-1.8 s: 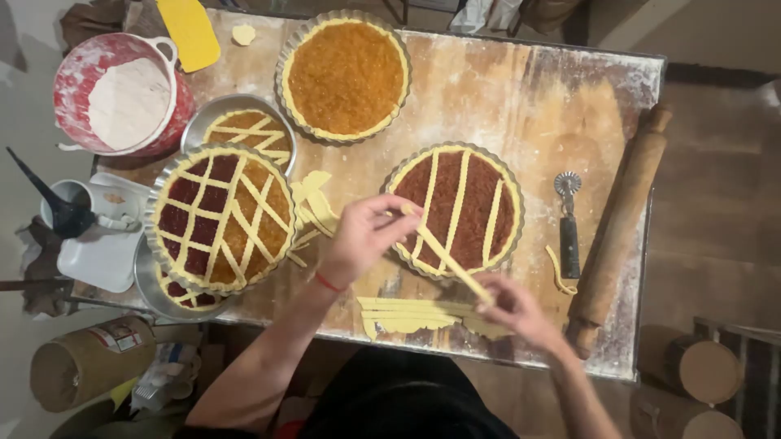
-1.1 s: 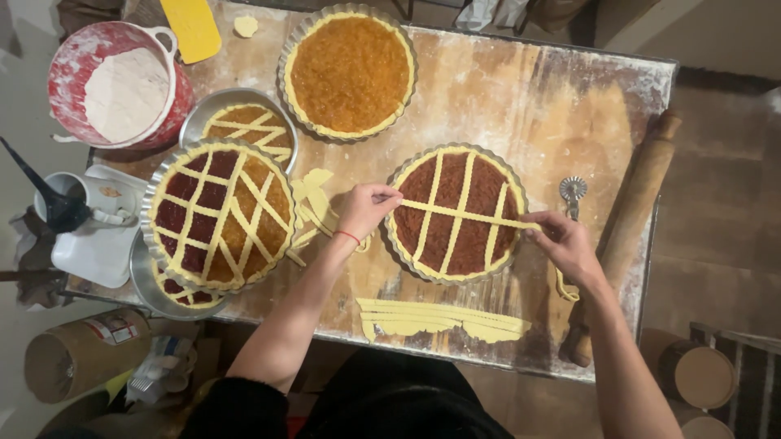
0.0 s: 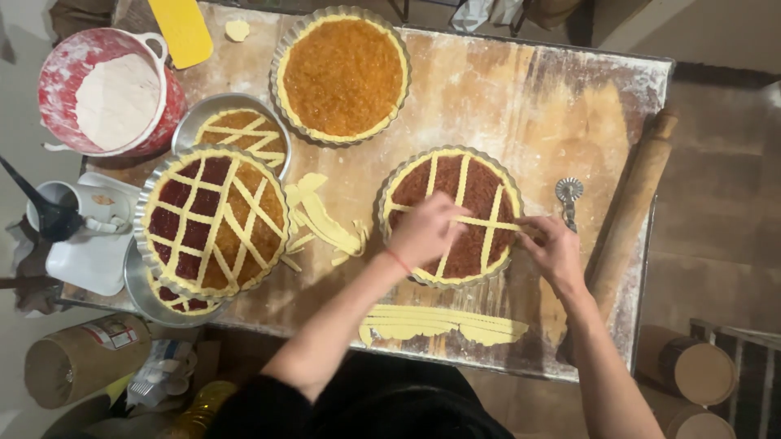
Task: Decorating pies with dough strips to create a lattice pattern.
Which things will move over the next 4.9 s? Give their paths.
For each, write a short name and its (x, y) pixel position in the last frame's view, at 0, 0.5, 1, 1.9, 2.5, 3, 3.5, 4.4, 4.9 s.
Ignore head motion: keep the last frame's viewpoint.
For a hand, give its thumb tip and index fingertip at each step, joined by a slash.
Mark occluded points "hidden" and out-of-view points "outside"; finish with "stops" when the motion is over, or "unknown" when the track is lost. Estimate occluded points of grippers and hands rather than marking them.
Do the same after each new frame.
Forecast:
long dough strip: (461, 219) (443, 216) (446, 218) (454, 226) stops
long dough strip: (433, 313) (433, 313) (433, 313) (433, 313) (487, 309) (437, 299) (456, 263) (454, 259) (450, 257)
left hand: (464, 226)/(467, 217) (504, 245)/(509, 230) (507, 254)/(509, 241) (512, 333)/(514, 323) (478, 294)/(477, 291) (401, 236)/(409, 218) (400, 237)/(397, 230) (410, 244)/(411, 239) (410, 284)/(406, 281)
right hand: (520, 236)/(520, 218) (519, 236)/(520, 220) (547, 270)/(552, 252) (528, 342)/(533, 333) (430, 323)/(434, 294) (471, 312)/(462, 300) (512, 275)/(510, 259) (506, 274)/(507, 258) (506, 272)/(506, 257)

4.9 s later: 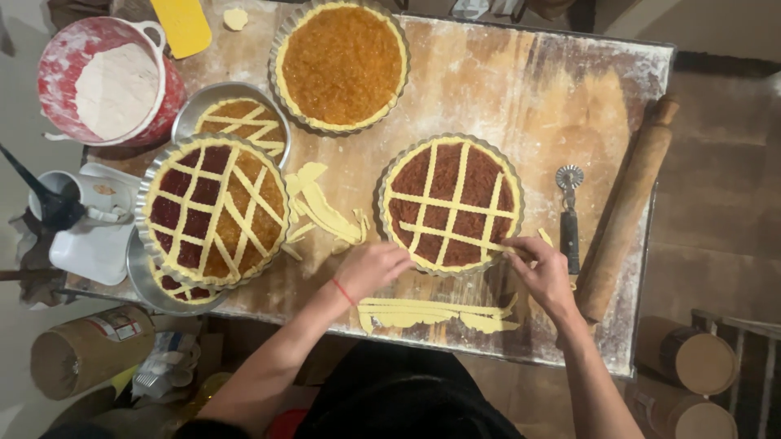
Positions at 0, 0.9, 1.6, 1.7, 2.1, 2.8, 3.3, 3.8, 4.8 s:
long dough strip: (430, 304) (430, 304) (430, 304) (430, 304) (430, 304) (430, 304) (430, 304) (462, 306) (454, 250)
left hand: (412, 268)/(408, 266) (410, 224)/(406, 224) (398, 223)/(392, 220) (398, 223)/(392, 220) (395, 223)/(384, 219) (494, 260)/(507, 246) (504, 262)/(497, 251) (490, 263)/(490, 260) (443, 224)/(450, 221)
right hand: (507, 256)/(507, 241) (509, 256)/(509, 239) (512, 256)/(514, 242) (513, 256)/(515, 242) (513, 255)/(516, 240) (513, 254)/(517, 241) (532, 269)/(535, 256) (512, 297)/(524, 302) (455, 295)/(450, 280)

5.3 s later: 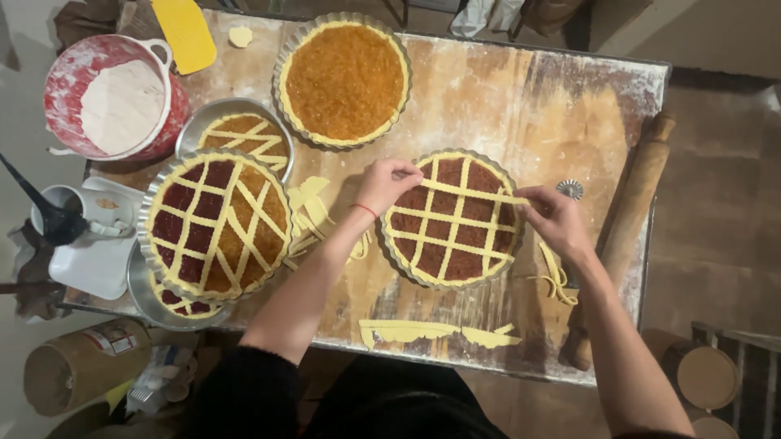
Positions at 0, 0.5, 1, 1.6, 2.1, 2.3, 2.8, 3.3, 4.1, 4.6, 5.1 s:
red jam pie in fluted tin: (451, 218) (451, 218) (451, 218) (451, 218) (451, 218) (451, 218) (442, 223) (453, 218) (583, 84) (570, 98) (570, 98)
long dough strip: (466, 193) (463, 191) (462, 190) (451, 189) (441, 190) (580, 65) stops
left hand: (419, 177)/(420, 173) (410, 176)/(410, 173) (418, 176)/(415, 172) (499, 216)/(509, 205) (494, 213)/(498, 207) (489, 217)/(494, 208) (374, 238)/(369, 217) (385, 228)/(387, 214) (515, 97)/(511, 89) (375, 291)/(379, 277) (345, 299)/(338, 276)
right hand: (519, 208)/(518, 192) (515, 207)/(512, 194) (520, 209)/(519, 196) (519, 210)/(516, 194) (535, 215)/(540, 205) (534, 245)/(538, 235) (511, 249)/(517, 234) (521, 244)/(526, 224) (647, 115)/(652, 100) (526, 319)/(528, 305) (531, 303)/(538, 274)

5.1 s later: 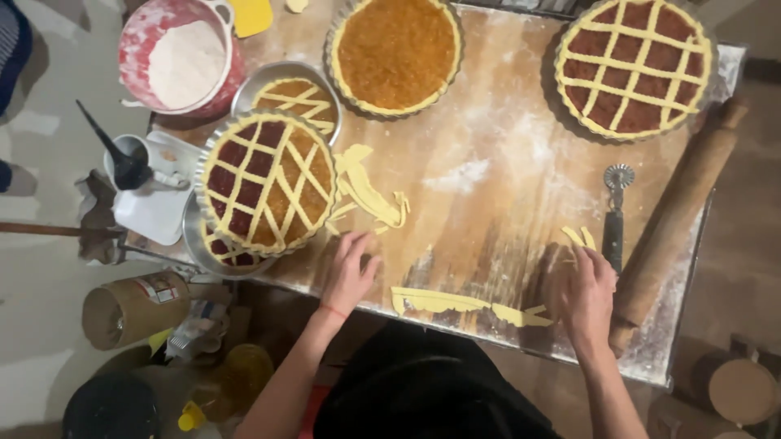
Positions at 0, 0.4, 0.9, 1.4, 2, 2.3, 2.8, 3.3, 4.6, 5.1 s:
pile of dough scraps: (367, 191) (367, 191) (367, 191) (367, 191) (367, 191) (367, 191) (373, 214) (441, 243) (466, 214) (476, 207)
ragged dough sheet offcut: (466, 304) (466, 304) (466, 304) (466, 304) (466, 304) (466, 304) (466, 304) (466, 304) (467, 246) hidden
bunch of thin dough trimmings: (580, 240) (580, 240) (580, 240) (580, 240) (580, 240) (580, 240) (580, 240) (573, 241) (499, 223) hidden
left hand: (376, 258)/(371, 235) (371, 257)/(365, 235) (364, 258)/(356, 236) (366, 254)/(363, 229) (356, 267)/(350, 245) (354, 243)/(325, 219) (362, 195)/(345, 176) (410, 315)/(415, 262) (448, 257)/(443, 230) (476, 212)/(469, 183)
right hand: (566, 275)/(576, 246) (491, 271)/(485, 252) (389, 204)/(382, 186) (407, 200)/(391, 170) (429, 135)/(409, 107) (371, 194)/(368, 160) (363, 195)/(357, 172) (581, 267)/(591, 241) (485, 263)/(493, 240) (476, 213)/(487, 190)

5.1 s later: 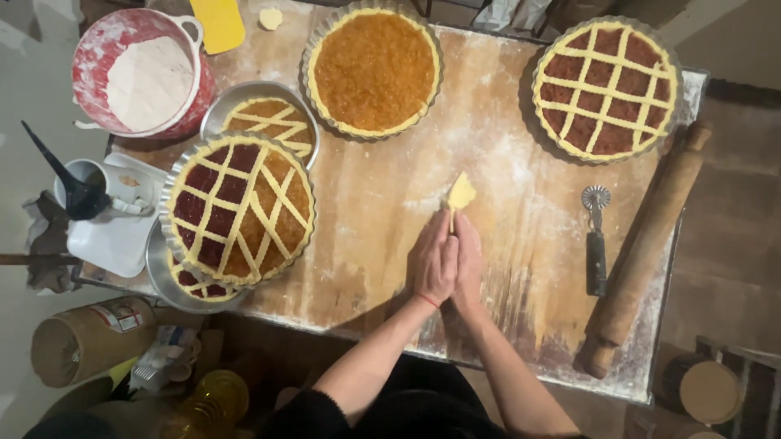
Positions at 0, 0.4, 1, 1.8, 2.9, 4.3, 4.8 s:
pile of dough scraps: (454, 232) (449, 241) (445, 245) (450, 243) (441, 244) (455, 248) (454, 261)
left hand: (453, 238)/(446, 209) (435, 189)/(437, 167) (435, 267)/(441, 224) (454, 255)/(455, 225) (409, 245)/(409, 235) (463, 214)/(470, 186) (444, 246)/(463, 236)
right hand: (454, 238)/(464, 215) (460, 194)/(470, 168) (449, 269)/(438, 231) (459, 260)/(466, 226) (427, 175)/(451, 141) (478, 197)/(477, 185) (465, 270)/(463, 247)

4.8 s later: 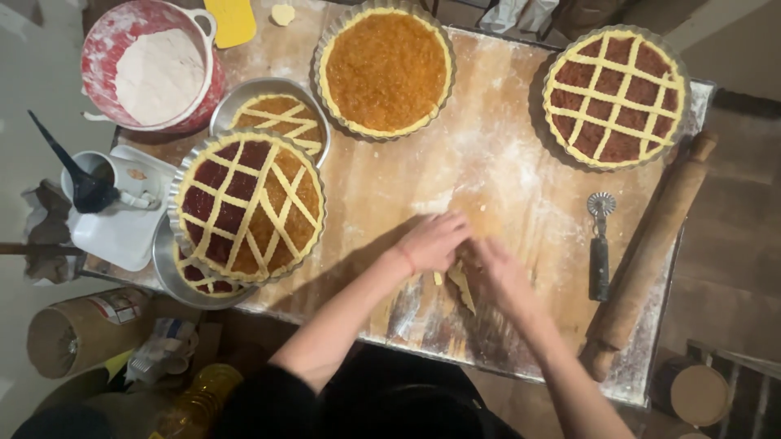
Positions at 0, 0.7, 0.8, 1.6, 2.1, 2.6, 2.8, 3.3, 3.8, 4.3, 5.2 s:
pile of dough scraps: (460, 262) (458, 264) (458, 265) (451, 273) (444, 249) (440, 258) (444, 249) (434, 241) (431, 254) (438, 238) (435, 230)
left hand: (449, 245)/(468, 236) (443, 288)/(459, 270) (436, 297)/(456, 275) (400, 278)/(401, 259) (388, 278)/(389, 258) (398, 260)/(395, 237) (420, 232)/(413, 203) (424, 242)/(434, 224) (381, 249)/(379, 232) (385, 266)/(387, 249) (394, 248)/(397, 228)
right hand: (469, 271)/(468, 248) (470, 310)/(464, 281) (472, 319)/(464, 288) (430, 216)/(445, 183) (409, 242)/(418, 202) (400, 193)/(416, 155) (467, 211)/(467, 186) (447, 228)/(453, 201) (397, 198)/(415, 166) (458, 265)/(467, 238) (478, 173)/(482, 149)

